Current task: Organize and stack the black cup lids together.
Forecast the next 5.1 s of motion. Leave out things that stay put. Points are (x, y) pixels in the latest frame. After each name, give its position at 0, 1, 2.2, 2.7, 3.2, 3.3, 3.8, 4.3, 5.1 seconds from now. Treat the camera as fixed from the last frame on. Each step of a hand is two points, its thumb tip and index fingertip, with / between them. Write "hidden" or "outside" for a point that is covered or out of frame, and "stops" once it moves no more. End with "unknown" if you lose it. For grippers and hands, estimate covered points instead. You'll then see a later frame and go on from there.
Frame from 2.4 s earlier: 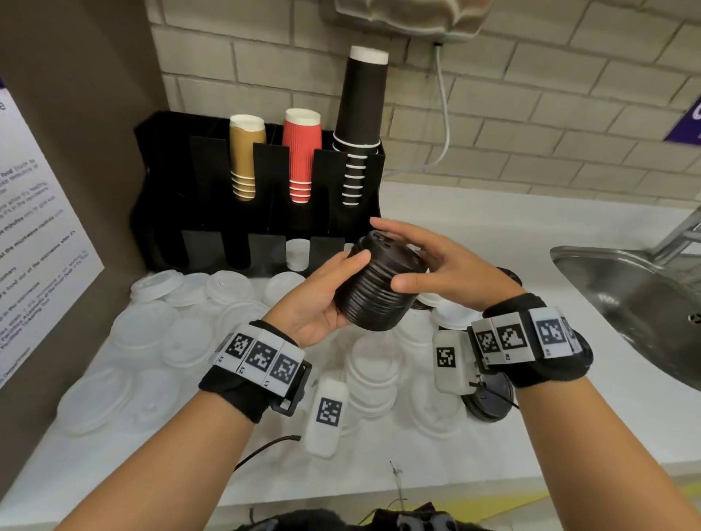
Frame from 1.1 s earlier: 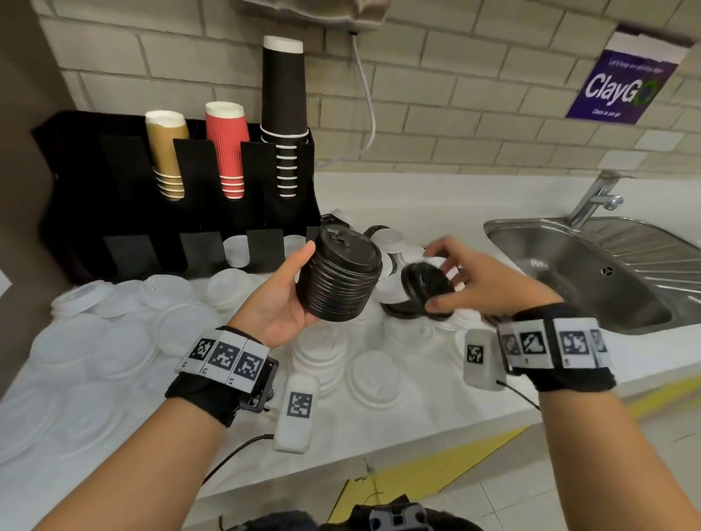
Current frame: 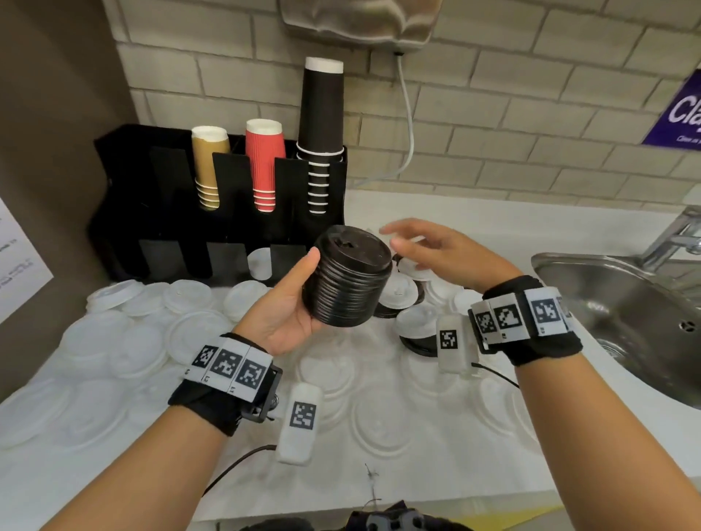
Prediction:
stack of black cup lids: (347, 277) (306, 261) (331, 282) (334, 271) (339, 270) (341, 272) (352, 278) (358, 287) (364, 275)
black cup lid: (418, 345) (423, 333) (337, 249) hidden hidden hidden hidden hidden hidden
black cup lid: hidden hidden hidden hidden (534, 355) (534, 356) (489, 266) (372, 257) hidden
left hand: (316, 249)/(348, 251) (276, 233)/(316, 238) (312, 258)/(327, 253) (306, 244)/(335, 249) (300, 239)/(348, 246) (302, 240)/(351, 249) (318, 245)/(361, 256) (337, 259)/(364, 267) (334, 243)/(374, 258)
right hand: (388, 247)/(378, 238) (420, 353)/(417, 303) (354, 269)/(334, 229) (391, 234)/(387, 208) (520, 360)/(534, 330) (523, 362)/(531, 331) (483, 270)/(483, 249) (380, 277)/(351, 232) (497, 260)/(493, 255)

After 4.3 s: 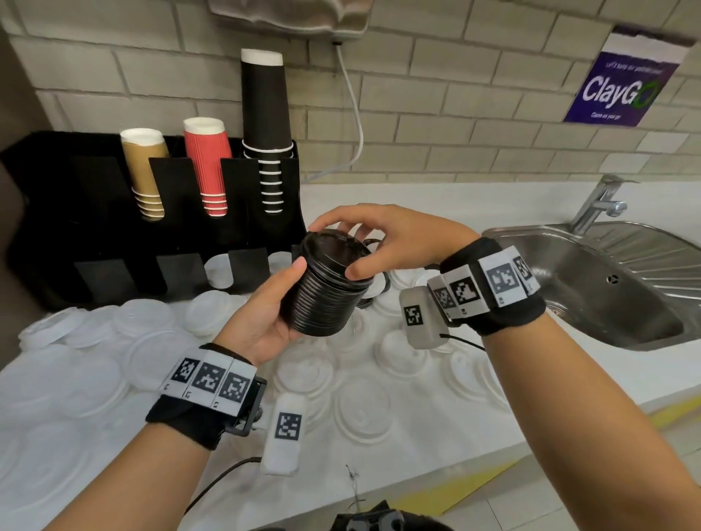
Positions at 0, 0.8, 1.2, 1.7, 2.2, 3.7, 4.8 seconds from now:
stack of black cup lids: (326, 285) (331, 273) (330, 266) (327, 269) (332, 279) (282, 271) (266, 273)
black cup lid: (462, 298) (462, 298) (464, 293) (470, 283) (364, 221) hidden hidden
left hand: (302, 260)/(330, 264) (298, 244)/(339, 254) (297, 240)/(337, 251) (291, 237)/(336, 252) (297, 250)/(340, 258) (245, 235)/(295, 248) (227, 240)/(271, 248)
right hand: (348, 273)/(313, 231) (453, 242)/(448, 237) (455, 311)/(453, 286) (471, 291)/(483, 279) (376, 230)/(364, 215) (356, 305)/(342, 269) (342, 274)/(362, 259)

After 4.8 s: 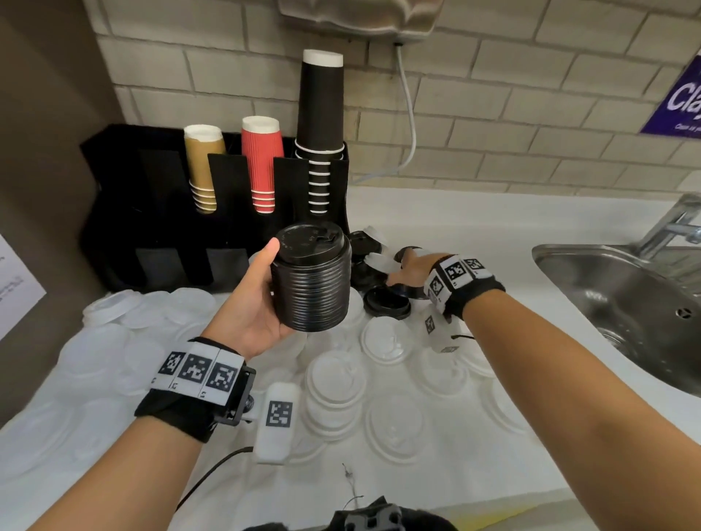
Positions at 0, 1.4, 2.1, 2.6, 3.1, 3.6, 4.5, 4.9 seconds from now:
stack of black cup lids: (311, 277) (323, 280) (316, 279) (331, 287) (330, 288) (309, 262) (310, 260) (321, 271)
black cup lid: (406, 287) (325, 243) hidden hidden hidden hidden hidden hidden
black cup lid: (387, 302) (387, 302) (392, 268) (342, 246) (338, 250) hidden hidden hidden
black cup lid: (366, 277) (366, 277) (366, 277) (367, 279) (367, 280) (367, 281) (385, 219) (341, 226)
left hand: (277, 241)/(317, 251) (289, 251)/(325, 258) (281, 251)/(317, 258) (306, 255)/(339, 263) (303, 257)/(336, 263) (274, 236)/(313, 243) (278, 236)/(316, 244) (294, 246)/(324, 248)
right hand: (383, 281)/(403, 267) (360, 231)/(356, 239) (376, 252)/(382, 259) (343, 260)/(328, 233) (334, 266)/(317, 237) (362, 281)/(363, 257) (381, 218)/(391, 200) (349, 231)/(324, 196)

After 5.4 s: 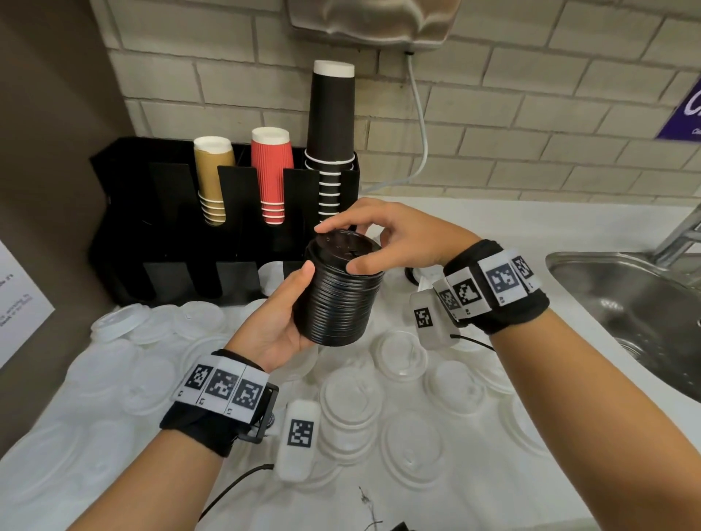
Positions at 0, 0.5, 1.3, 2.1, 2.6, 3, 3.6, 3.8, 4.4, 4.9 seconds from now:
stack of black cup lids: (337, 289) (312, 257) (298, 253) (339, 283) (352, 289) (353, 270) (329, 247) (325, 248) (314, 247) (346, 266)
black cup lid: (373, 256) (371, 257) (368, 264) (370, 226) (364, 249) hidden hidden hidden hidden hidden
black cup lid: (412, 275) (412, 275) (412, 275) (412, 275) (412, 275) (412, 275) (423, 273) (425, 276) (420, 273) (427, 197)
left hand: (310, 263)/(336, 268) (280, 236)/(317, 241) (264, 232)/(300, 238) (310, 258)/(344, 261) (327, 269)/(348, 269) (324, 254)/(352, 255) (292, 231)/(327, 231) (289, 230)/(326, 230) (283, 229)/(317, 230) (317, 249)/(348, 250)
right hand: (348, 263)/(321, 227) (375, 262)/(373, 254) (383, 292)/(358, 262) (367, 258)/(348, 205) (361, 293)/(332, 231) (382, 209)/(366, 166) (414, 270)/(413, 259) (419, 266)/(413, 264) (416, 277)/(411, 259) (431, 181)/(421, 170)

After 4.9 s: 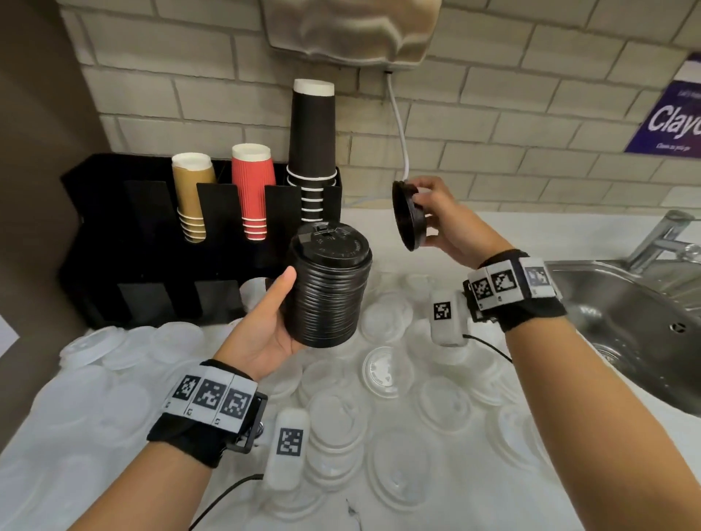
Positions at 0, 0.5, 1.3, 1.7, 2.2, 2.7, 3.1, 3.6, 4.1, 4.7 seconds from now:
stack of black cup lids: (328, 286) (373, 317) (379, 287) (365, 275) (359, 270) (382, 296) (390, 325) (377, 321) (367, 311) (113, 268)
black cup lid: (407, 215) (390, 275) hidden hidden hidden hidden hidden hidden hidden hidden
black cup lid: hidden hidden (476, 301) (476, 301) (462, 295) (434, 233) (414, 282) (401, 281) (385, 270) hidden
left hand: (298, 269)/(330, 269) (349, 301)/(364, 295) (353, 273)/(376, 272) (336, 259)/(361, 260) (325, 255)/(352, 256) (357, 280)/(380, 282) (361, 310)/(378, 310) (352, 305)/(369, 302) (340, 298)/(357, 291) (21, 264)/(115, 248)
right hand: (411, 199)/(401, 188) (388, 292)/(364, 251) (453, 262)/(461, 260) (470, 305)/(473, 292) (459, 299)/(461, 290) (441, 224)/(424, 210) (412, 292)/(387, 255) (398, 293)/(369, 248) (382, 280)/(351, 237) (237, 322)/(237, 320)

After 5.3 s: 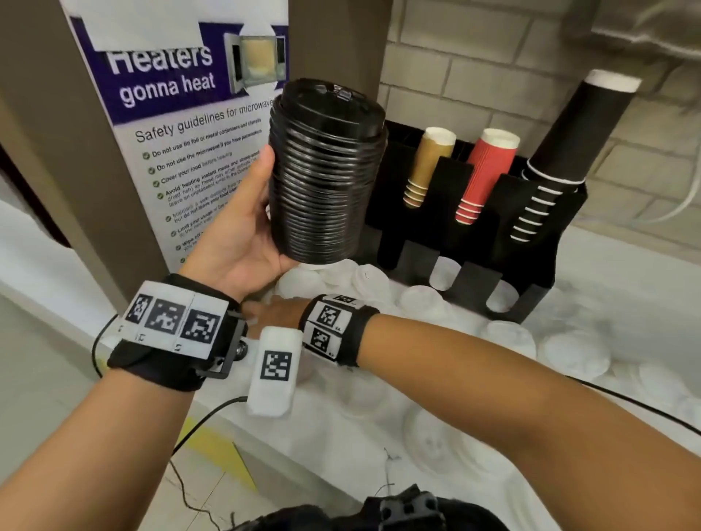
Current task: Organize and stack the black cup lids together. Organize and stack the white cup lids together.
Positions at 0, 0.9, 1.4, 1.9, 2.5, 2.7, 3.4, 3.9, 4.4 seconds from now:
stack of black cup lids: (324, 172) (351, 165) (351, 179) (329, 211) (361, 213) (351, 228) (282, 319) (271, 325) (269, 326)
white cup lid: hidden (383, 304) (383, 335) hidden hidden hidden hidden hidden hidden
left hand: (274, 150)/(324, 165) (306, 140)/(349, 154) (306, 156)/(345, 173) (287, 190)/(328, 201) (332, 198)/(309, 156) (322, 216)/(360, 160) (294, 269)/(282, 288) (284, 271)/(281, 289) (283, 268)/(289, 278)
right hand: (269, 345)/(252, 309) (407, 330)/(360, 287) (398, 368)/(358, 319) (350, 369)/(321, 331) (361, 251)/(351, 217) (346, 263)/(349, 232) (254, 348)/(284, 304) (279, 362)/(296, 303) (278, 363)/(285, 309)

